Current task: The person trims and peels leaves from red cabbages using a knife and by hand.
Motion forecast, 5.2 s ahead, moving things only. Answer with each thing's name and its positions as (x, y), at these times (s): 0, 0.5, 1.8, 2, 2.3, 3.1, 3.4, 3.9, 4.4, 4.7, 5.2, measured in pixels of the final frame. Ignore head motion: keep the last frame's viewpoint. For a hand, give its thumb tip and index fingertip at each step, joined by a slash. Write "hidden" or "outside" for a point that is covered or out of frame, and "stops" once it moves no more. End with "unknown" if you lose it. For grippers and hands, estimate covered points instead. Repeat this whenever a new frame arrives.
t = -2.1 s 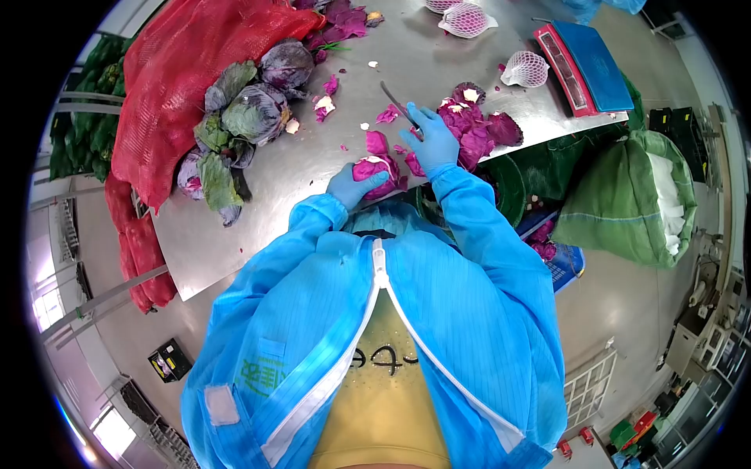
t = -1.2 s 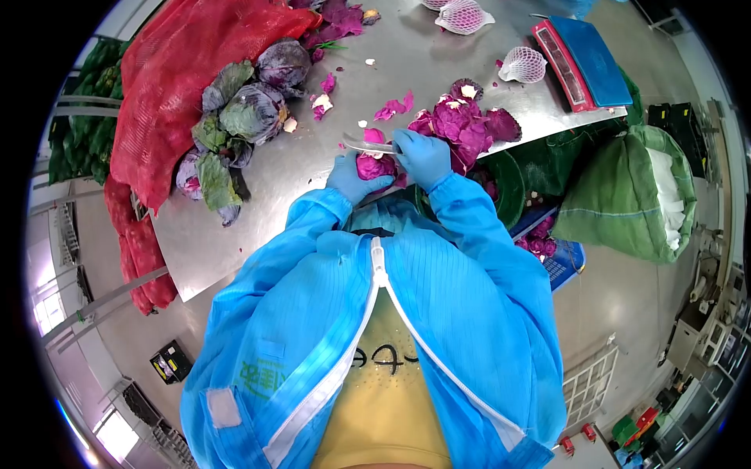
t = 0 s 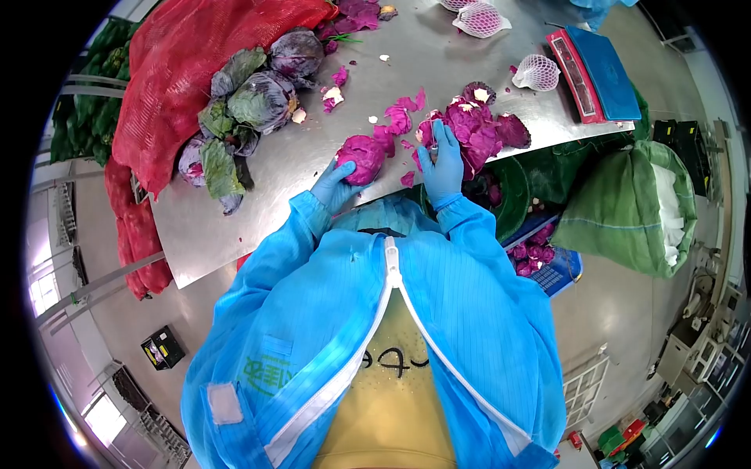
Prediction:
curved knife: (433, 143) hidden hidden hidden (405, 141) (398, 137) (403, 139) (412, 143) (384, 143) (387, 140) (411, 132)
small peeled red cabbage: (360, 159) (371, 155) (379, 155) (381, 155) (375, 157) (363, 164) (367, 170) (367, 162) (363, 159) stops
left hand: (352, 163)/(357, 147) (382, 176)/(351, 133) (388, 178)/(358, 133) (387, 178)/(358, 134) (385, 179)/(353, 137) (377, 194)/(347, 138) (379, 201)/(353, 142) (379, 187)/(352, 139) (375, 179)/(350, 139) stops
right hand: (421, 147)/(441, 120) (386, 164)/(392, 140) (393, 160)/(397, 142) (401, 151)/(401, 138) (396, 146)/(404, 134) (387, 148)/(385, 154) (393, 152)/(390, 160) (397, 158)/(396, 157) (377, 172)/(382, 150) (378, 171)/(386, 154) (398, 154)/(415, 134)

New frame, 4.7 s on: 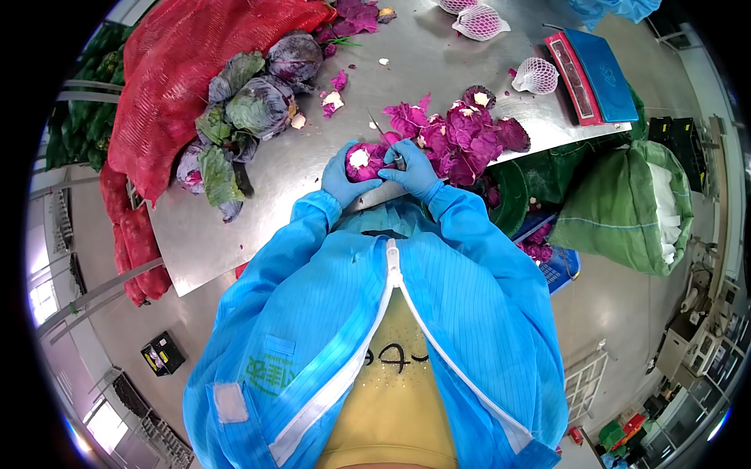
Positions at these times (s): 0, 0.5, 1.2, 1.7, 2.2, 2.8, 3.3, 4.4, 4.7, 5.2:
curved knife: (388, 145) (413, 138) (363, 165) (402, 148) (364, 158) (391, 156) (412, 155) (415, 156) hidden hidden
left hand: (377, 185)/(354, 143) (379, 180)/(354, 140) (383, 174)/(367, 143) (384, 174)/(360, 144) (385, 178)/(366, 145) (374, 180)/(329, 157) (333, 151)/(352, 154) (334, 152)/(369, 155) (375, 177)/(340, 147) (375, 188)/(333, 151)
right hand: (380, 177)/(388, 160) (401, 160)/(417, 140) (388, 171)/(387, 155) (401, 163)/(411, 145) (385, 159)/(384, 150) (375, 178)/(385, 151) (395, 160)/(400, 149) (399, 160)/(403, 144) (376, 170)/(382, 149) (373, 175)/(381, 148)

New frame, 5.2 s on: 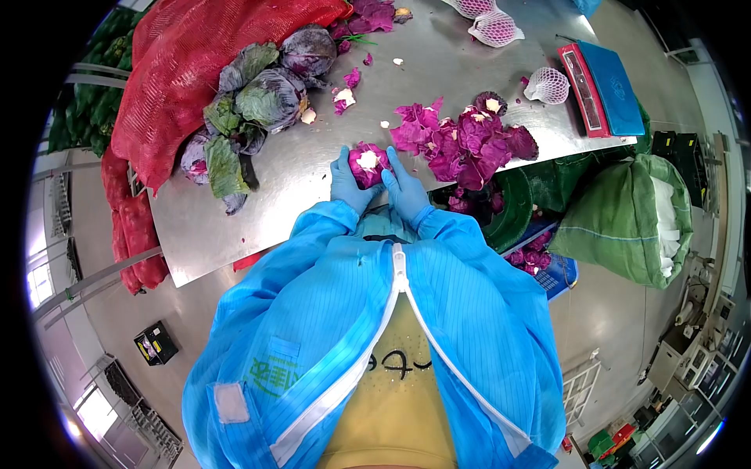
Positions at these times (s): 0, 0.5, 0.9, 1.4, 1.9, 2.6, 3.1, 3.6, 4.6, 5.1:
curved knife: hidden hidden hidden (386, 155) (403, 161) (386, 138) (399, 128) (425, 147) (397, 155) (407, 148)
small peeled red cabbage: (368, 165) (372, 170) (374, 168) (373, 168) (372, 170) (369, 172) (375, 182) (368, 174) (381, 176) (378, 166)
left hand: (384, 187)/(343, 148) (384, 191)/(343, 150) (385, 188)/(344, 149) (387, 188)/(345, 149) (386, 191)/(344, 152) (384, 197)/(344, 156) (376, 199)/(360, 160) (382, 203)/(344, 152) (392, 204)/(370, 156) (377, 184)/(369, 157)
right hand: (383, 174)/(392, 148) (384, 178)/(396, 150) (384, 174)/(395, 150) (392, 168)/(393, 150) (389, 162)/(399, 150) (392, 158)/(400, 155) (395, 145)/(406, 146) (405, 162)/(408, 146) (400, 190)/(408, 174) (397, 183)/(401, 150)

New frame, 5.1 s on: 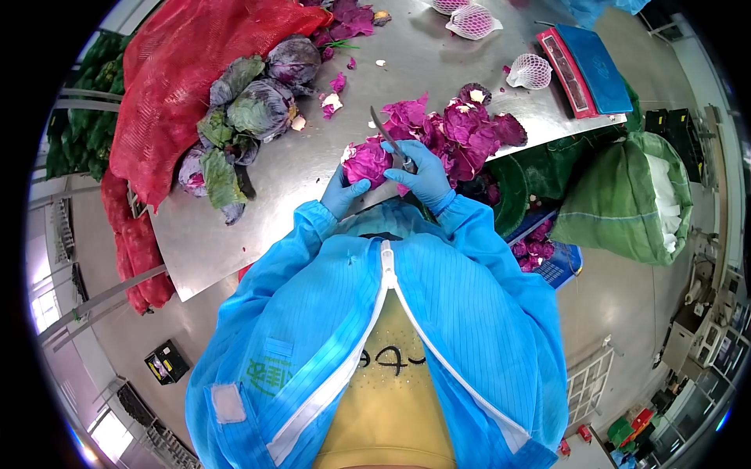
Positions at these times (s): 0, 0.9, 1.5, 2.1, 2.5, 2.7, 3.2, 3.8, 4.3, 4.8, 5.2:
curved knife: (393, 143) (445, 126) (389, 134) (411, 141) (403, 137) (392, 154) (434, 121) (429, 141) (418, 148) (400, 181) (419, 186)
small peeled red cabbage: (367, 164) (362, 161) (375, 162) (380, 167) (383, 169) (381, 172) (389, 173) (382, 171) (385, 172) (393, 179) (392, 186)
left hand: (367, 182)/(359, 157) (356, 165)/(359, 159) (370, 166)/(372, 158) (391, 176)/(369, 163) (382, 162)/(373, 163) (385, 166)/(371, 164) (383, 165)/(386, 159) (361, 143)/(391, 155) (367, 156)/(392, 157) (409, 208)/(390, 156) (408, 216)/(390, 160)
right hand: (386, 178)/(388, 145) (421, 144)/(438, 128) (380, 173)/(393, 142) (409, 159)/(420, 139) (393, 174)/(402, 145) (396, 173)/(403, 153) (429, 139)/(439, 126) (412, 149)/(405, 146) (421, 173)/(432, 172) (416, 198)/(429, 196) (430, 193)/(439, 191)

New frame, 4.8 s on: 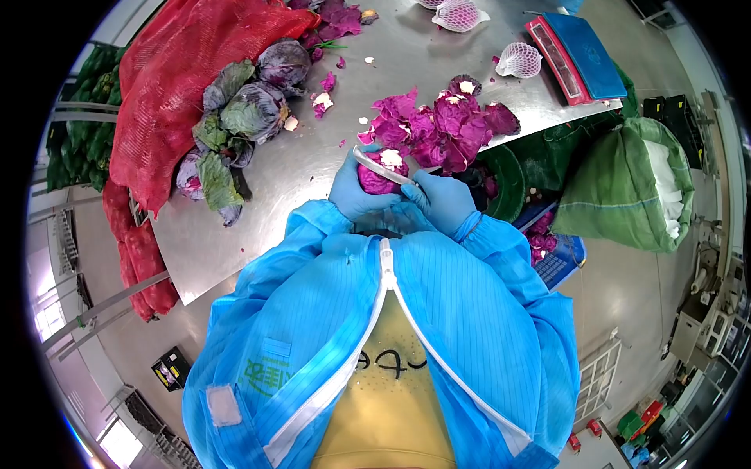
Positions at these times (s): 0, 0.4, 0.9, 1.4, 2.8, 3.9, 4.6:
curved knife: (390, 174) (409, 178) (408, 140) (410, 128) (394, 164) (462, 151) (514, 179)
small peeled red cabbage: (383, 171) (381, 179) (384, 171) (387, 171) (383, 163) (372, 135) (423, 42)
left hand: (399, 200)/(379, 149) (399, 208)/(379, 153) (400, 188)/(378, 137) (401, 188)/(380, 136) (408, 187)/(371, 131) (391, 158)/(360, 112) (414, 29)/(411, 41)
right hand: (405, 189)/(419, 188) (420, 184)/(430, 182) (387, 177)/(415, 142) (379, 172)/(414, 154) (400, 187)/(418, 182) (448, 171)/(462, 171) (505, 193)/(517, 179)

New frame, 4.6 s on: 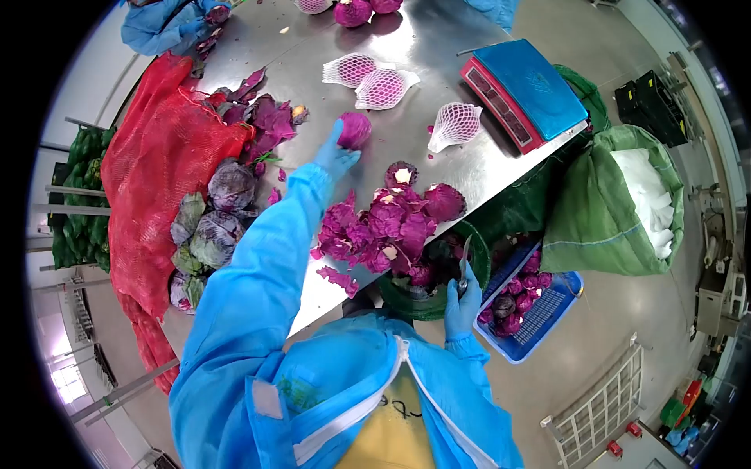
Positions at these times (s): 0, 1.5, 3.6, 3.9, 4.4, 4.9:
curved knife: (464, 266) (477, 257) (335, 224) (367, 284) (463, 257) (372, 261)
small peeled red cabbage: (353, 130) (335, 107) stops
red cabbage with greenish outer leaves: (217, 238) (217, 238) (334, 254) (342, 253) (334, 256) (341, 264)
large green cabbage leaf: hidden hidden (327, 241) (330, 228) (434, 255) (431, 265)
left hand: (335, 125)/(341, 133) (358, 237)/(348, 219) (354, 270)/(350, 228) (361, 278)/(344, 228) (349, 276)/(312, 227) (357, 286)/(330, 235)
right hand: (455, 283)/(467, 266) (455, 274)/(460, 264) (338, 265)/(359, 209) (342, 240)/(358, 215) (441, 273)/(461, 260) (367, 276)/(381, 271)

